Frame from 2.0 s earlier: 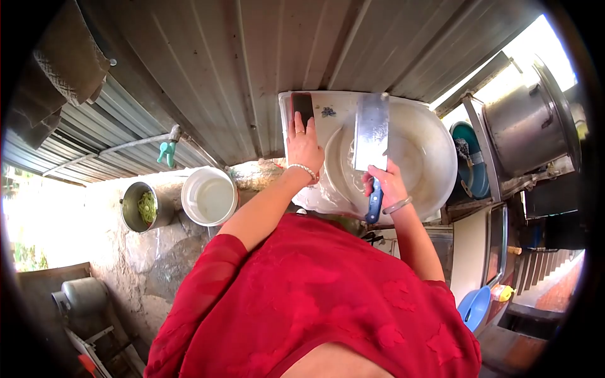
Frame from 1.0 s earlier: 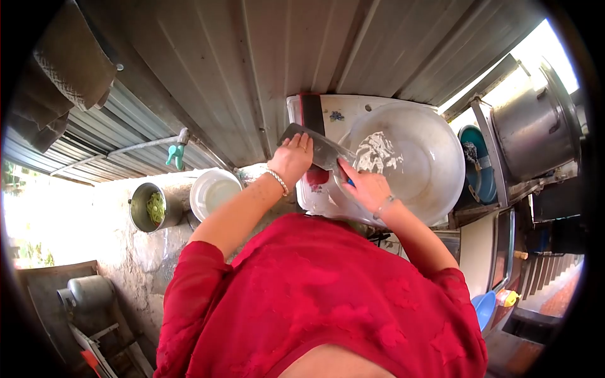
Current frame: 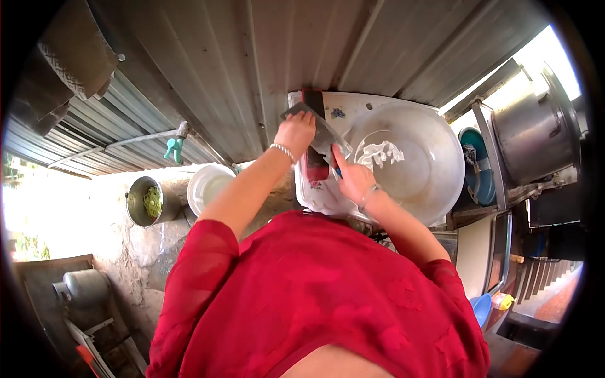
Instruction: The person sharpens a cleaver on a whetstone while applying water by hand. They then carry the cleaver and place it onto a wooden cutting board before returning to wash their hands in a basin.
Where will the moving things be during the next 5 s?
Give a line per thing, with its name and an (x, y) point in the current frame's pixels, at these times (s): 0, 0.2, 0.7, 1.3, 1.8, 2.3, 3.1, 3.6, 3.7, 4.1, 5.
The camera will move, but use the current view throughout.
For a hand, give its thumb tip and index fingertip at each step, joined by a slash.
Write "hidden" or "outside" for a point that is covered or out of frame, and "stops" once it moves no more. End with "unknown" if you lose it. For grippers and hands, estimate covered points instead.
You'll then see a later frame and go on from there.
steel cleaver with blue handle: (322, 137) (330, 162) (329, 159) (331, 153) (340, 175) (330, 166) (330, 168) (327, 152) (323, 132) (322, 139) (317, 140)
left hand: (305, 131)/(311, 117) (310, 154)/(316, 140) (306, 146)/(316, 131) (309, 149)/(315, 133) (317, 170)/(323, 156) (311, 157)/(316, 142) (309, 160)/(315, 144) (309, 144)/(313, 127) (305, 124)/(310, 111) (304, 135)/(308, 119) (296, 137)/(298, 120)
right hand: (346, 179)/(337, 146) (358, 200)/(346, 166) (391, 151)/(388, 154) (366, 145)/(367, 130) (369, 211)/(360, 181) (359, 205)/(349, 171) (361, 210)/(349, 176) (358, 192)/(346, 158) (351, 177)/(342, 142) (353, 181)/(340, 148) (353, 173)/(336, 144)

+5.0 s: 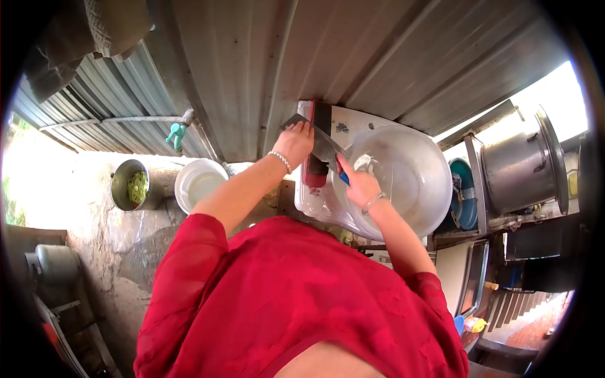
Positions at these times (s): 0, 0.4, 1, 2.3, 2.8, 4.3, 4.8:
steel cleaver with blue handle: (323, 148) (322, 149) (325, 162) (333, 180) (331, 191) (327, 149) (327, 145)
left hand: (304, 143)/(309, 127) (302, 148)/(309, 132) (306, 150)/(314, 137) (313, 167)/(321, 156) (310, 180)/(320, 168) (311, 141)/(319, 131) (312, 133)/(319, 127)
right hand: (352, 185)/(341, 155) (351, 190)/(340, 161) (351, 200)/(344, 168) (347, 222)/(350, 189) (350, 230)/(350, 197) (336, 196)/(342, 161) (337, 192)/(342, 156)

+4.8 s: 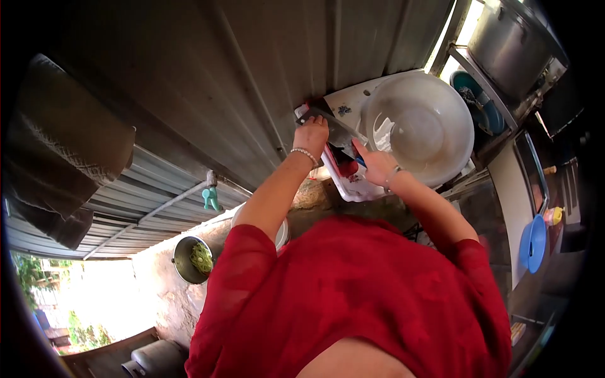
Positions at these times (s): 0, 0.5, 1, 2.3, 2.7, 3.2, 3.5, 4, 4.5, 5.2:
steel cleaver with blue handle: (338, 134) (342, 141) (346, 154) (338, 154) (332, 147) (343, 159) (329, 134) (334, 140) (343, 152) (336, 130)
left hand: (321, 132)/(323, 123) (321, 143)/(323, 130) (322, 158)/(325, 143) (326, 170)/(321, 153) (321, 160)/(316, 144) (329, 175)/(326, 158) (315, 149)/(310, 133) (324, 156)/(318, 140) (330, 168)/(327, 152) (322, 140)/(319, 127)
right hand: (370, 169)/(357, 136) (377, 170)/(361, 141) (385, 175)/(364, 150) (375, 155)/(353, 139) (368, 152)/(348, 132) (377, 164)/(357, 145) (362, 139)/(342, 121) (370, 146)/(350, 128) (380, 160)/(358, 138) (370, 142)/(353, 120)

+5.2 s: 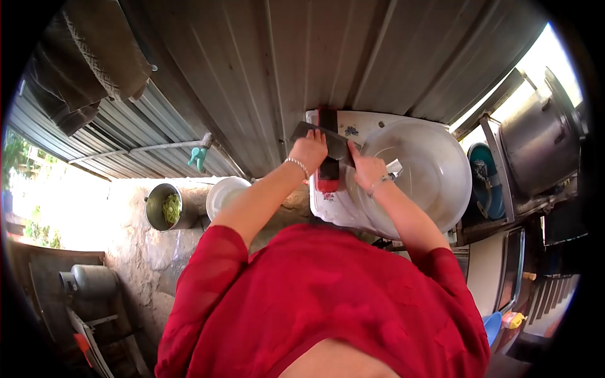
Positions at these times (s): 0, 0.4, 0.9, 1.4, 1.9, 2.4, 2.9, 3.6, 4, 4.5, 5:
steel cleaver with blue handle: (334, 146) (335, 155) (331, 145) (331, 142) (333, 155) (338, 162) (336, 157) (337, 162) (338, 155) (342, 168) (341, 178)
left hand: (317, 149)/(319, 135) (317, 158)/(320, 145) (312, 149)/(316, 136) (315, 146)/(318, 134) (315, 155)/(323, 141) (314, 160)/(322, 145) (317, 160)/(324, 146) (316, 162)/(322, 149) (318, 154)/(324, 143) (321, 164)/(325, 154) (322, 175)/(328, 164)
right hand: (360, 170)/(353, 143) (362, 177)/(355, 151) (357, 169)/(350, 142) (357, 168)/(350, 140) (352, 185)/(350, 159) (391, 168)/(385, 173) (360, 189)/(358, 161) (364, 196)/(360, 167) (362, 194)/(358, 162) (367, 203)/(361, 172) (366, 219)/(362, 186)

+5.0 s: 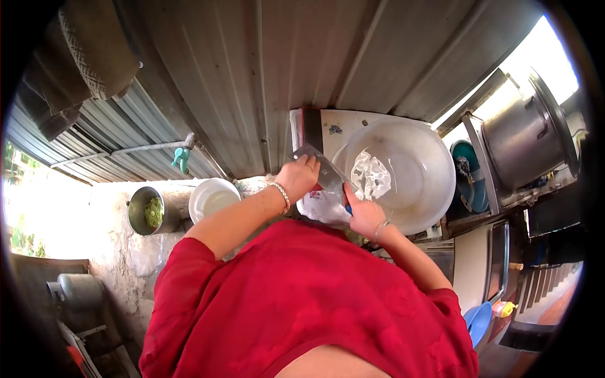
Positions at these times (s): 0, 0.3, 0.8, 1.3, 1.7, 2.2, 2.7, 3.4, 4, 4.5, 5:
steel cleaver with blue handle: (327, 176) (321, 146) (317, 156) (310, 160) (302, 150) (292, 163) (333, 127) (322, 159) (340, 150) (312, 163) (304, 163)
left hand: (308, 173)/(314, 162) (302, 145)/(307, 135) (296, 156)/(299, 146) (288, 163)/(292, 154) (281, 158)/(284, 147) (271, 177)/(274, 164) (270, 169)/(276, 158) (302, 159)/(319, 151) (317, 189)/(325, 186) (280, 198)/(277, 191) (266, 186)/(274, 171)
right hand: (354, 216)/(348, 183) (344, 184)/(339, 153) (345, 190)/(337, 159) (344, 193)/(330, 162) (339, 177)/(322, 149) (335, 179)/(311, 158) (352, 160)/(352, 158) (349, 188)/(340, 202) (346, 165)/(340, 174) (342, 181)/(344, 164) (340, 170)/(330, 157)

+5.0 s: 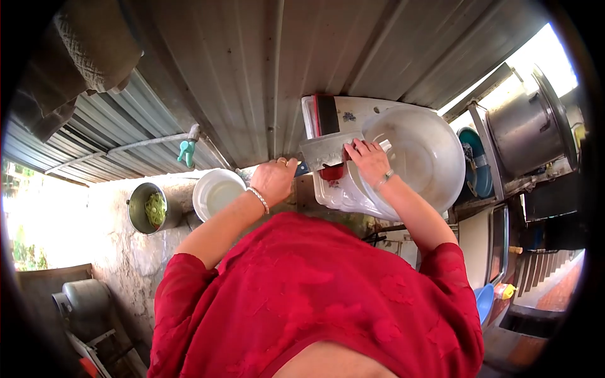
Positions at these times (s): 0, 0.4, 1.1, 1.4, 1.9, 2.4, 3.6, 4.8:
steel cleaver with blue handle: (324, 152) (324, 159) (317, 160) (310, 142) (299, 150) (301, 165) (307, 157) (319, 152)
left hand: (286, 177)/(294, 161) (279, 172)/(302, 155) (271, 168)/(292, 154) (271, 155)/(274, 151) (265, 168)/(265, 162) (269, 190)/(267, 186) (277, 188)/(277, 180) (288, 180)/(288, 174)
right hand: (359, 158)/(349, 146) (355, 168)/(348, 153) (351, 175)/(343, 160) (346, 152)/(337, 137) (337, 154)/(326, 141) (339, 160)/(325, 150) (342, 152)/(333, 141) (364, 143)/(352, 131)

